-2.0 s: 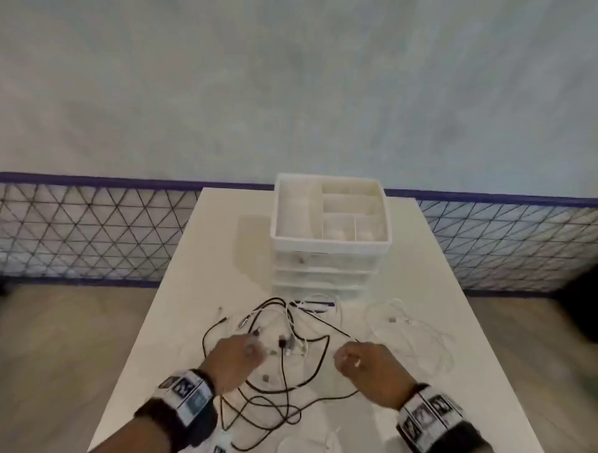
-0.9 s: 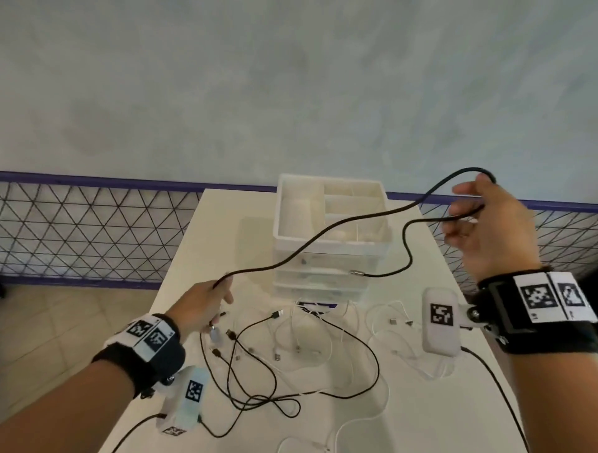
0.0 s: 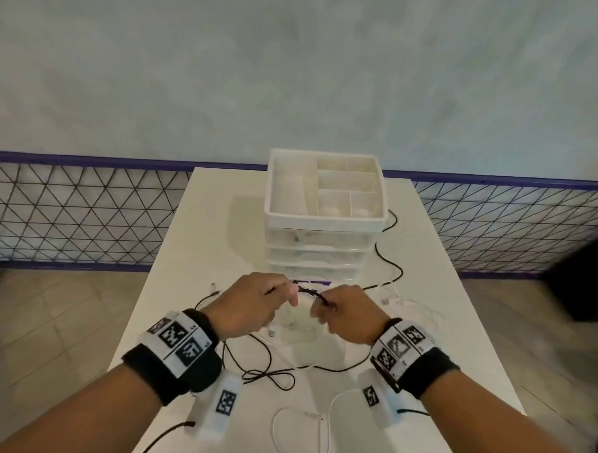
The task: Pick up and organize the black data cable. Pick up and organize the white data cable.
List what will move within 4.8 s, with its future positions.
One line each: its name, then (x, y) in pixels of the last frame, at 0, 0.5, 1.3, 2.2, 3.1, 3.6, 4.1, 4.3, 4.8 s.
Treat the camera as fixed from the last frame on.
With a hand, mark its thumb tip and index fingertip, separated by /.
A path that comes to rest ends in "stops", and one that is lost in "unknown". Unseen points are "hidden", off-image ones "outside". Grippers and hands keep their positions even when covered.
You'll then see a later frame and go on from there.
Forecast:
thick black data cable: (388, 262) (326, 289) (324, 242) (346, 266) (296, 305) (302, 318) (310, 291) (308, 289) (325, 289)
thin white data cable: (296, 307) (296, 307) (304, 306) (400, 210) (425, 182) (321, 265) (362, 238) (359, 229) hidden
white data cable: (411, 313) (411, 313) (411, 313) (411, 313) (411, 313) (400, 307) (418, 297) (418, 281) (364, 263)
left hand: (291, 286)/(290, 307) (247, 272)/(259, 283) (276, 242)/(286, 254) (303, 229)/(311, 243) (230, 245)/(225, 271) (261, 264)/(263, 279) (282, 219)/(285, 233) (284, 213)/(284, 231) (321, 246)/(329, 257)
right hand: (317, 309)/(309, 309) (326, 306)/(332, 288) (310, 280)/(313, 298) (341, 205)/(338, 214) (449, 154)/(451, 170) (410, 329)/(398, 317) (409, 251)/(406, 243) (406, 249)/(401, 235) (393, 231)/(389, 215)

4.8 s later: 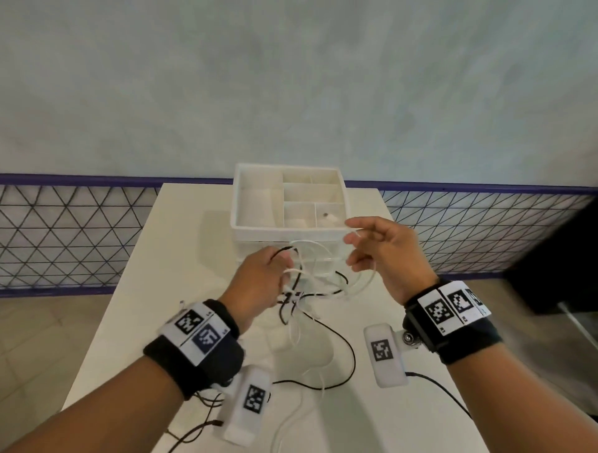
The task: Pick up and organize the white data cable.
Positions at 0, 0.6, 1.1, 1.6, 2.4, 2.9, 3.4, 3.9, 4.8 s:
thick black data cable: (290, 299) (269, 302) (279, 331) (287, 318) (274, 332) (248, 298) (271, 322) (241, 312) (237, 322)
white data cable: (322, 271) (316, 288) (302, 262) (294, 262) (299, 270) (292, 267) (284, 252) (291, 259) (288, 264)
long white data cable: (290, 411) (290, 411) (290, 411) (290, 411) (290, 411) (290, 411) (324, 297) (334, 262) (318, 225)
left hand: (284, 257)/(292, 267) (256, 241)/(263, 249) (245, 272)/(248, 290) (275, 257)/(282, 276) (223, 276)/(228, 293) (228, 255)/(233, 274) (259, 257)/(261, 281) (219, 254)/(217, 276) (219, 261)/(206, 286)
right hand: (352, 239)/(348, 224) (343, 229)/(327, 215) (407, 211)/(406, 200) (302, 252)/(299, 253) (368, 270)/(369, 237) (274, 352)/(256, 335) (305, 246)/(315, 243) (376, 256)/(372, 266) (362, 228)/(368, 194)

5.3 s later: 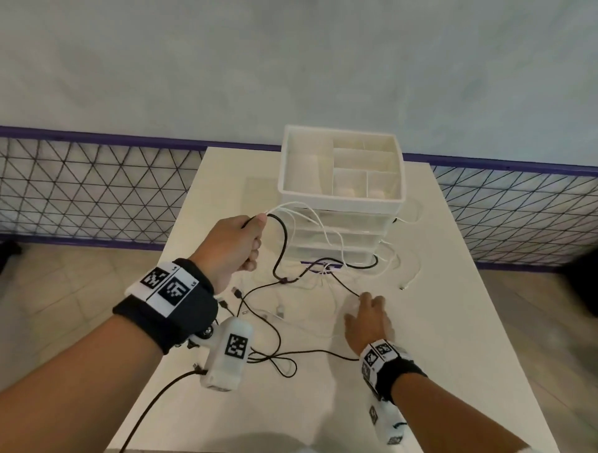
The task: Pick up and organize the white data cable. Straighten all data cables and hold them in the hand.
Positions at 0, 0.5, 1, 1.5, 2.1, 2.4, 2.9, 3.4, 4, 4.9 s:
thick black data cable: (284, 279) (276, 279) (285, 278) (286, 267) (280, 282) (285, 282) (284, 274) (311, 267) (276, 276) (288, 267)
white data cable: (327, 234) (317, 237) (329, 243) (326, 211) (324, 253) (330, 249) (329, 228) (341, 239) (324, 235) (329, 249)
left hand: (265, 214)/(258, 234) (251, 218)/(251, 242) (282, 233)/(283, 253) (266, 202)/(272, 217) (272, 240)/(248, 257) (281, 242)/(268, 262) (286, 213)/(290, 232) (303, 237)/(290, 260) (256, 214)/(251, 230) (282, 237)/(286, 252)
right hand: (350, 316)/(359, 302) (333, 314)/(331, 306) (305, 315)/(308, 314) (385, 232)/(391, 235) (462, 168)/(470, 158) (377, 308)/(377, 311) (341, 271)/(340, 277) (411, 151)/(409, 151) (464, 143)/(460, 158) (294, 320)/(295, 325)

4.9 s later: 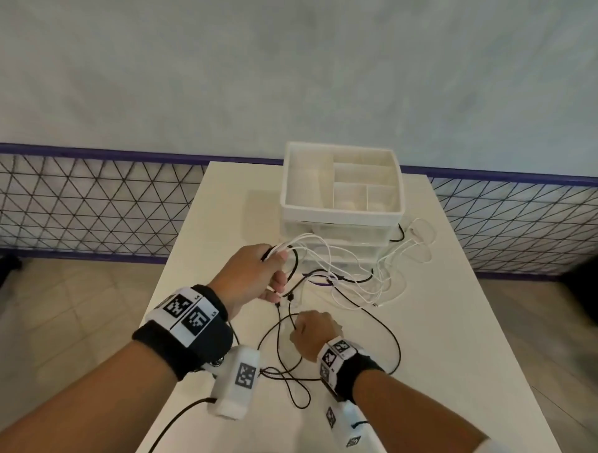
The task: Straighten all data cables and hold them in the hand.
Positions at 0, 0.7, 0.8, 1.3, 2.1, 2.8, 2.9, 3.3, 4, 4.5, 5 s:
thick black data cable: (292, 280) (286, 276) (287, 276) (284, 283) (300, 295) (300, 291) (298, 292) (310, 303) (286, 291) (295, 288) (327, 260)
white data cable: (332, 262) (325, 231) (326, 232) (329, 246) (355, 275) (338, 238) (333, 240) (348, 270) (337, 261) (341, 260) (347, 280)
thin black data cable: (276, 350) (348, 226) (354, 220) (360, 176) (391, 258) (399, 254) (378, 235) (388, 261) (355, 252) (378, 243) hidden
long thin black data cable: (397, 360) (397, 360) (397, 360) (397, 360) (334, 376) (338, 332) (350, 359) (379, 256) (377, 219) (420, 277) hidden
short black data cable: hidden hidden hidden (349, 353) (349, 353) (349, 353) (349, 353) (349, 353) (349, 353) (362, 362) (412, 294)
left hand: (285, 250)/(289, 265) (271, 208)/(269, 224) (265, 203)/(256, 219) (271, 210)/(258, 229) (309, 254)/(305, 267) (320, 244)/(324, 253) (309, 229)/(314, 236) (321, 244)/(312, 252) (279, 231)/(271, 246) (298, 236)/(297, 249) (326, 250)/(328, 260)
right hand: (297, 333)/(298, 337) (365, 247)/(370, 257) (383, 256)/(383, 271) (403, 200)/(394, 225) (383, 351)/(383, 348) (327, 274)/(328, 262) (328, 282)/(325, 278) (376, 266)/(389, 267) (448, 263)/(472, 227) (386, 329)/(392, 328) (341, 247)/(336, 250)

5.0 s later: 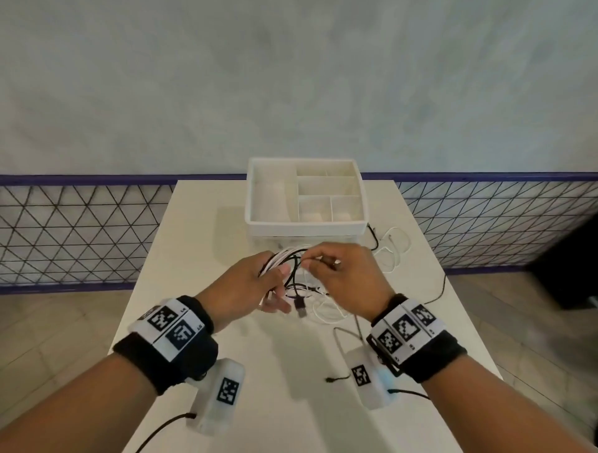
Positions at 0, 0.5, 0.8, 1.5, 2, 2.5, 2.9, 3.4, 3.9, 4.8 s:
thick black data cable: (292, 276) (263, 308) (256, 301) (260, 308) (249, 289) (260, 299) (278, 266) (275, 304) (261, 287) (261, 237)
white data cable: (313, 294) (309, 277) (304, 273) (283, 274) (293, 251) (278, 257) (264, 277) (275, 275) (256, 283) (261, 238)
short black data cable: (350, 313) (319, 263) (316, 249) hidden hidden hidden hidden hidden hidden hidden
left hand: (290, 266)/(293, 275) (268, 262)/(268, 270) (251, 257)/(252, 267) (275, 258)/(272, 284) (221, 216)/(207, 245) (270, 247)/(234, 272) (210, 242)/(171, 268) (234, 228)/(196, 252) (224, 304)/(197, 308) (188, 260)/(172, 235)
right hand: (306, 261)/(301, 264) (336, 265)/(340, 263) (380, 255)/(380, 231) (276, 289)/(283, 284) (369, 271)/(388, 287) (260, 267)/(266, 245) (306, 315)/(342, 312) (323, 292)/(321, 244) (292, 279)/(295, 299) (300, 247)/(306, 266)

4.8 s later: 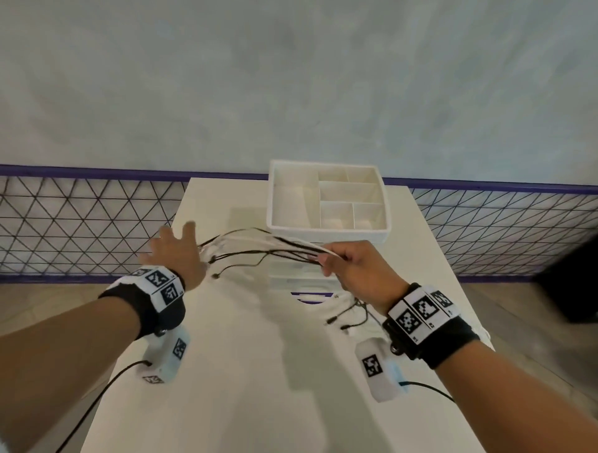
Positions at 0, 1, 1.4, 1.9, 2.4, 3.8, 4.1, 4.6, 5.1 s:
thick black data cable: (285, 243) (271, 305) (299, 307) (317, 281) (314, 291) (336, 245) (328, 265) (335, 298) (317, 289)
white data cable: (285, 245) (271, 310) (287, 301) (309, 290) (309, 311) (292, 268) (281, 286) (305, 313) (317, 291)
left hand: (206, 261)/(191, 236) (234, 275)/(237, 292) (313, 292)/(304, 313) (269, 270)/(243, 292) (278, 280)/(261, 303) (248, 242)/(235, 268) (235, 228)/(226, 255) (289, 245)/(255, 273) (303, 271)/(281, 294)
right hand: (325, 255)/(331, 275) (310, 316)/(304, 321) (307, 312)/(297, 312) (389, 313)/(396, 314) (339, 305)/(335, 272) (410, 247)/(414, 260) (395, 300)/(404, 320) (328, 288)/(326, 240) (314, 306)/(338, 314)

